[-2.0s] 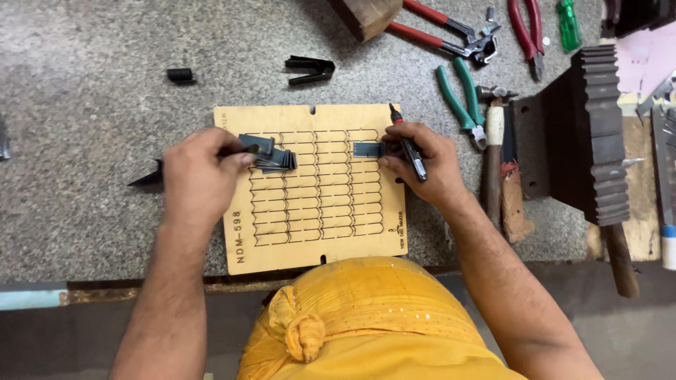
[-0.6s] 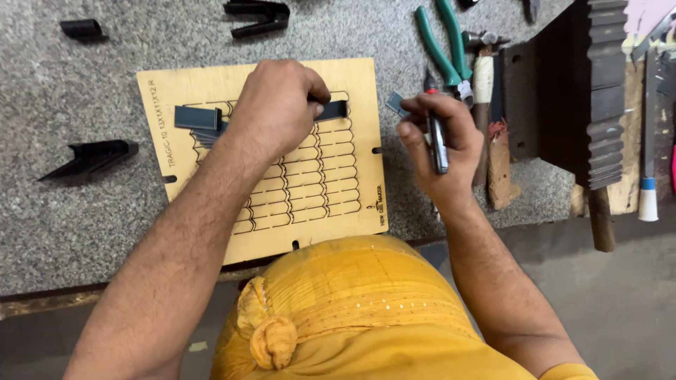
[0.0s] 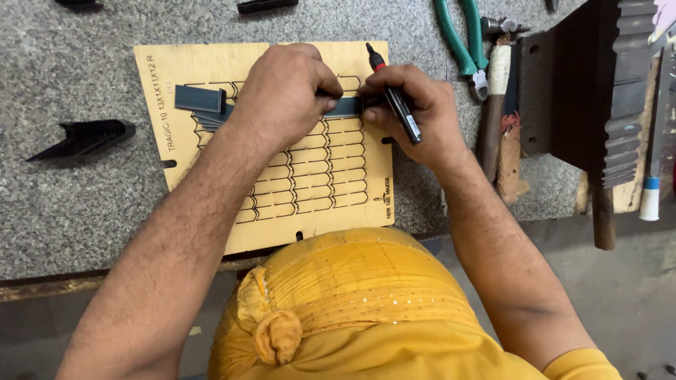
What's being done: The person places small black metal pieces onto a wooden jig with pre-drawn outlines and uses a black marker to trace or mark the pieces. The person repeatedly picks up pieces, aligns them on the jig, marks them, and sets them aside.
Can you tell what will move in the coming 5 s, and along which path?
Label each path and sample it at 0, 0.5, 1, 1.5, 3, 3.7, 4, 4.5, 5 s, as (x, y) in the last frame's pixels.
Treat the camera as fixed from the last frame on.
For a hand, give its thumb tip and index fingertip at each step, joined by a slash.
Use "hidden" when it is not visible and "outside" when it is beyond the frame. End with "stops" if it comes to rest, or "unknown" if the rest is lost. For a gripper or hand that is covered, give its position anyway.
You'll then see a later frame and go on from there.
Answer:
black permanent marker: (395, 97) (395, 97) (395, 97) (395, 98) (433, 81) (401, 106) (409, 97) (401, 95) (422, 90)
right hand: (363, 114)/(370, 83) (363, 114)/(371, 84) (364, 116)/(371, 83) (364, 114)/(371, 84) (410, 95)/(401, 64) (375, 119)/(375, 104) (379, 114)/(380, 84) (371, 119)/(376, 84) (394, 107)/(389, 70)

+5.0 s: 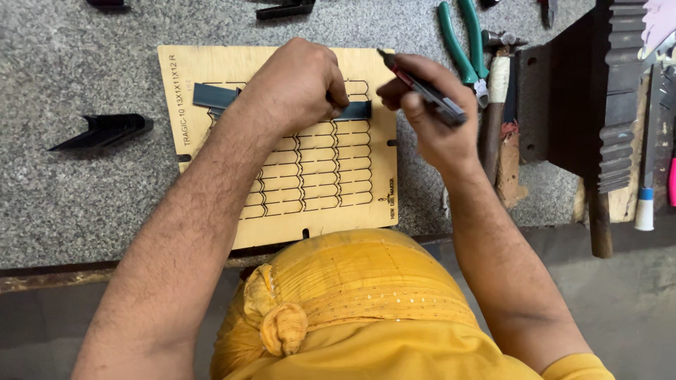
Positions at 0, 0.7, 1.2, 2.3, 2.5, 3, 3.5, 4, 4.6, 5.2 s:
black permanent marker: (425, 90) (405, 109) (403, 110) (513, 86) (475, 89) (454, 83) (464, 74) (445, 103) (413, 121) (406, 124)
small bent dark metal piece: (354, 110) (353, 110) (351, 110) (456, 77) (424, 75) (425, 78) (433, 70) (443, 75) stops
small bent dark metal piece: (214, 96) (214, 96) (214, 96) (214, 96) (214, 96) (214, 96) (214, 96) (231, 77) (233, 45) (243, 57)
left hand: (333, 109)/(343, 100) (335, 110)/(342, 99) (334, 110)/(342, 99) (243, 76)/(234, 35) (229, 92)/(215, 52) (200, 95)/(181, 59) (201, 102)/(186, 64) (258, 103)/(255, 69) (243, 68)/(237, 38) (245, 64)/(235, 43)
right hand: (397, 105)/(393, 70) (379, 115)/(378, 105) (378, 115)/(378, 106) (462, 93)/(491, 61) (441, 98)/(462, 66) (436, 103)/(455, 67) (451, 91)/(466, 57) (418, 105)/(441, 78) (388, 127)/(405, 101) (382, 135)/(398, 108)

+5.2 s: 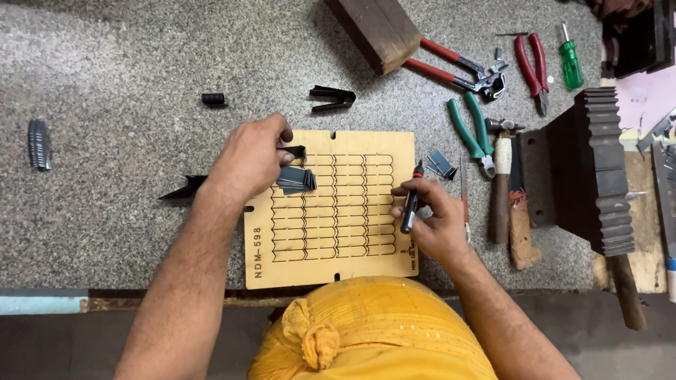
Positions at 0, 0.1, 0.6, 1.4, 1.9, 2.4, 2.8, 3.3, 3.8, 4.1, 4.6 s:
black permanent marker: (412, 198) (408, 201) (412, 202) (415, 168) (414, 164) (413, 164) (413, 165) (413, 164) (413, 164) (412, 163) (421, 180)
small bent dark metal piece: (292, 152) (290, 154) (280, 140) (370, 187) stops
left hand: (290, 154)/(285, 141) (288, 154)/(285, 144) (283, 151)/(280, 134) (360, 184)/(363, 175) stops
right hand: (393, 207)/(405, 186) (389, 211)/(400, 189) (395, 210)/(403, 191) (385, 183)/(393, 164) (383, 184)/(394, 162) (383, 184)/(393, 163) (382, 184)/(393, 163) (383, 185)/(393, 162) (383, 184)/(393, 161) (382, 186)/(393, 163) (414, 182)/(404, 172)

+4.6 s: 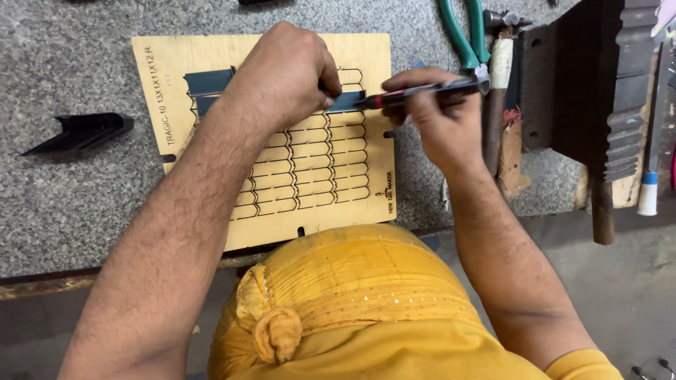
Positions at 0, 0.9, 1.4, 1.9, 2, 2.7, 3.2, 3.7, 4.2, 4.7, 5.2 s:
black permanent marker: (418, 94) (402, 98) (420, 88) (405, 96) (451, 95) (485, 81) (385, 105) (426, 118) (397, 89) (397, 80) (398, 78)
small bent dark metal piece: (346, 101) (346, 100) (348, 102) (352, 101) (388, 87) (426, 72) (427, 68) (427, 68) (427, 68) hidden hidden
small bent dark metal piece: (208, 81) (208, 81) (208, 81) (208, 81) (208, 81) (208, 81) (205, 78) (281, 37) (354, 93) (346, 87) (346, 87)
left hand: (328, 101)/(336, 87) (329, 98)/(333, 87) (329, 100)/(335, 86) (333, 84)/(338, 60) (288, 53)/(287, 21) (195, 118)/(179, 82) (229, 75)/(217, 43) (286, 45)/(269, 29) (336, 88)/(338, 71) (329, 84)/(335, 67) (331, 84)/(335, 68)
right hand: (408, 97)/(394, 81) (370, 110)/(376, 95) (391, 94)/(392, 76) (372, 113)/(380, 80) (408, 101)/(428, 66) (440, 83)/(472, 48) (351, 121)/(362, 85) (391, 124)/(407, 92) (368, 105)/(378, 68) (366, 94)/(376, 60) (367, 93)/(378, 57)

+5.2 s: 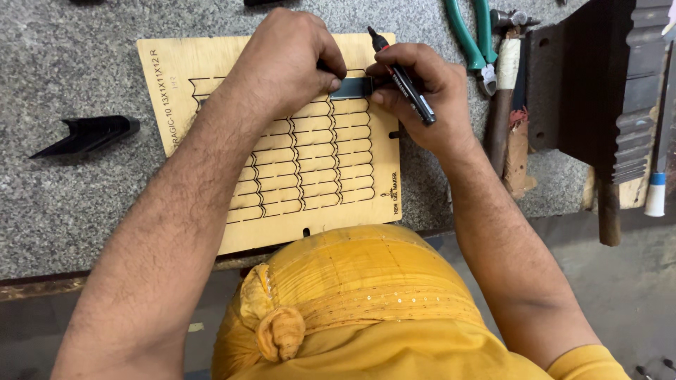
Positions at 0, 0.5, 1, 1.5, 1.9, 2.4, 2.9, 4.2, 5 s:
black permanent marker: (402, 78) (403, 77) (403, 78) (402, 77) (401, 77) (410, 73) (409, 93) (428, 79) (495, 52)
small bent dark metal piece: (351, 88) (352, 87) (351, 88) (352, 89) (351, 89) (351, 89) (351, 89) (351, 90) (426, 47)
left hand: (336, 85)/(340, 69) (335, 84)/(340, 69) (337, 88)/(341, 70) (338, 89)/(341, 72) (334, 87)/(340, 71) (333, 89)/(342, 72) (334, 89)/(342, 71) (336, 89)/(342, 73) (256, 55)/(250, 18)
right hand: (371, 94)/(383, 58) (370, 92)/(382, 58) (370, 95)/(381, 59) (370, 95)/(382, 58) (370, 94)/(381, 58) (383, 86)/(390, 50) (384, 101)/(384, 84) (401, 82)/(400, 64) (441, 65)/(469, 27)

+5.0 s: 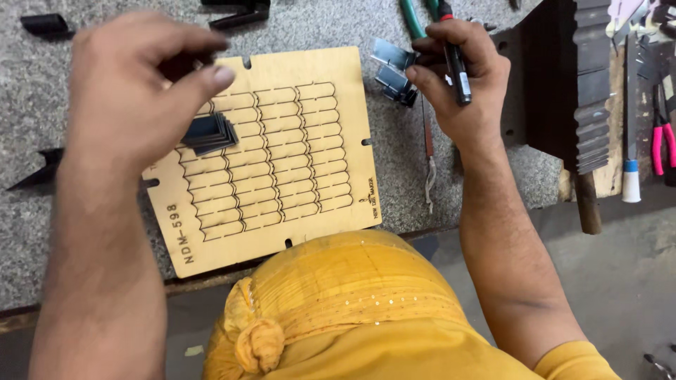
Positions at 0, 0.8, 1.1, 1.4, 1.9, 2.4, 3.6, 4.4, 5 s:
black permanent marker: (454, 55) (332, 113) (390, 114) (420, 124) (429, 131) (438, 122) (372, 123) (372, 121) (383, 124)
small bent dark metal piece: (392, 54) (393, 68) stops
small bent dark metal piece: (203, 128) (199, 124) (194, 122) (248, 82) (322, 93) stops
left hand: (225, 72)/(217, 39) (204, 138)/(187, 111) (191, 130)/(172, 107) (231, 95)/(224, 76) (307, 91)/(318, 73) (311, 91)/(316, 75) stops
right hand: (406, 70)/(427, 33) (302, 141)/(302, 103) (352, 133)/(363, 100) (383, 139)/(397, 109) (395, 143)/(408, 115) (420, 123)/(418, 100) (352, 126)/(360, 108) (354, 123)/(358, 108) (365, 127)/(371, 111)

